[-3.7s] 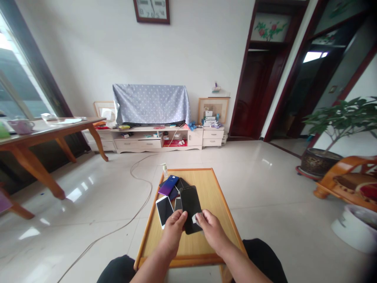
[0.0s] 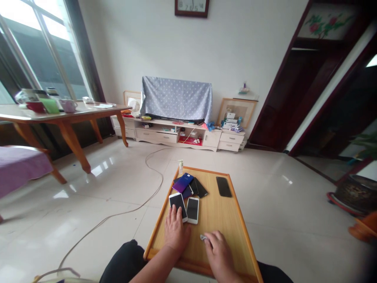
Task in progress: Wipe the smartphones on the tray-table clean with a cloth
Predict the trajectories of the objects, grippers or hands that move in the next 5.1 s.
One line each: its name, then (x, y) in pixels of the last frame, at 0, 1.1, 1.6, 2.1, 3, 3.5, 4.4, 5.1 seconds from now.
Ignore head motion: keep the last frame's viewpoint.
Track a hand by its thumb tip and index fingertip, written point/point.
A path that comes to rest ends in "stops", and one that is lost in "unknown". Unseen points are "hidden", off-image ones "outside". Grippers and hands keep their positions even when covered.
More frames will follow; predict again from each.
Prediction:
white and rose-gold smartphone: (178, 207) (176, 203) (176, 199) (196, 217) (206, 231) stops
blue-purple gradient smartphone: (183, 182) (183, 182) (183, 182) (183, 182) (183, 182) (180, 183) (190, 207) (190, 206)
small white wiping cloth: (204, 237) (206, 237) (207, 238) (213, 239) (227, 231) (222, 227) (218, 226) (217, 229)
left hand: (185, 225)/(180, 209) (185, 216)/(181, 202) (175, 208)/(177, 202) (191, 233)/(196, 216) (212, 255)/(219, 239) (180, 188)/(177, 175) (183, 214)/(188, 202) (191, 231)/(193, 221)
right hand: (207, 239)/(203, 236) (210, 239)/(206, 237) (211, 241)/(207, 239) (215, 240)/(211, 238) (230, 234)/(226, 231) (224, 229)/(222, 228) (221, 229)/(218, 227) (220, 231)/(219, 229)

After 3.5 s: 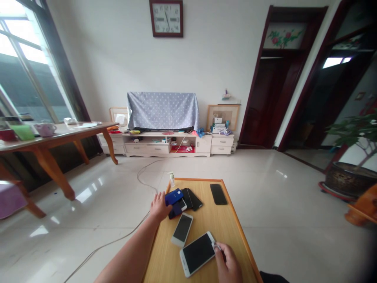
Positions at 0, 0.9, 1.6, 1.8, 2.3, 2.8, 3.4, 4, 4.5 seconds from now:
white and rose-gold smartphone: (199, 253) (199, 253) (197, 254) (197, 256) (205, 250) (204, 244) stops
blue-purple gradient smartphone: (171, 199) (182, 225) stops
small white wiping cloth: (216, 245) (211, 245) (211, 249) (210, 251) (214, 243) (208, 243) (209, 243) (195, 254) (191, 252)
left hand: (169, 205)/(165, 192) (173, 236)/(178, 221) (181, 258)/(183, 244) outside/(188, 257) (197, 277)/(196, 253) (195, 267)/(190, 243) (193, 267)/(190, 243) (194, 265)/(188, 239) (191, 262)/(187, 237)
right hand: (216, 248)/(215, 246) (213, 249)/(211, 246) (213, 252)/(212, 248) (212, 253)/(212, 250) (217, 242)/(219, 242) (205, 261)/(199, 251) (212, 243)/(210, 247) (202, 251)/(198, 253) (195, 249)/(195, 251)

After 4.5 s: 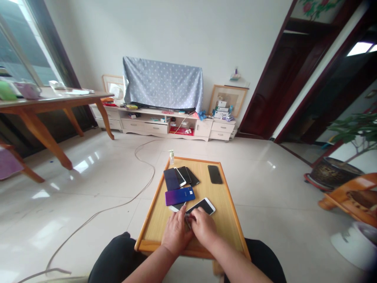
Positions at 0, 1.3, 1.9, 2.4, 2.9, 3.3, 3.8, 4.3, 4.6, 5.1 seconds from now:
white and rose-gold smartphone: (200, 211) (200, 210) (198, 213) (199, 212) (200, 213) (201, 212) (202, 212) (200, 211) (201, 214) (203, 220)
small white wiping cloth: (190, 219) (188, 212) (199, 200) (201, 212) (207, 212) (200, 221) (214, 209) (216, 208) (217, 207) (215, 209)
left hand: (190, 226)/(187, 207) (190, 227)/(186, 206) (191, 228)/(187, 206) (192, 227)/(187, 208) (193, 230)/(190, 214) (193, 229)/(191, 215) (194, 226)/(192, 216) (189, 220)/(190, 223) (190, 218)/(190, 215) (191, 223)/(193, 223)
right hand: (193, 217)/(193, 218) (191, 211)/(192, 213) (200, 202)/(201, 205) (204, 213)/(205, 216) (209, 214)/(209, 218) (205, 220)/(204, 224) (216, 206)/(218, 211) unknown

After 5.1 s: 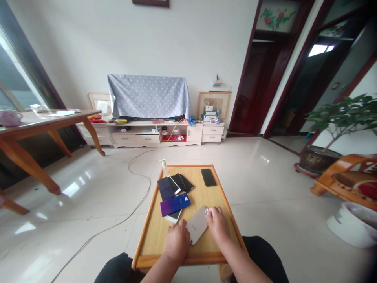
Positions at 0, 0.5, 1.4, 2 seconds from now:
small white wiping cloth: (207, 212) (204, 216) (196, 222) (187, 228)
left hand: (185, 229)/(187, 229) (191, 243)/(185, 222) (189, 242)/(184, 221) (184, 240)/(182, 218)
right hand: (210, 213)/(209, 215) (205, 220)/(202, 222) (202, 215)/(200, 217) (184, 245)/(177, 232)

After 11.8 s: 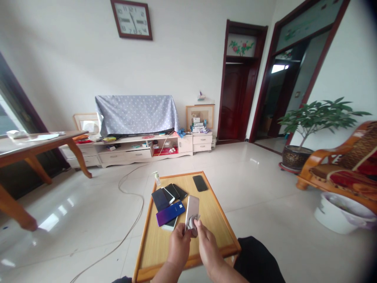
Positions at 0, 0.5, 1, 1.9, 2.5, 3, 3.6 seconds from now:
white and rose-gold smartphone: (192, 214) (195, 217) (200, 222) (198, 223) (201, 227) stops
small white wiping cloth: (193, 224) (195, 233) (193, 228) (189, 219) (206, 212) (195, 210) (211, 219)
left hand: (192, 230)/(191, 234) (193, 230)/(191, 237) (191, 238)/(193, 244) (188, 232)/(190, 234) (198, 226)/(196, 220) unknown

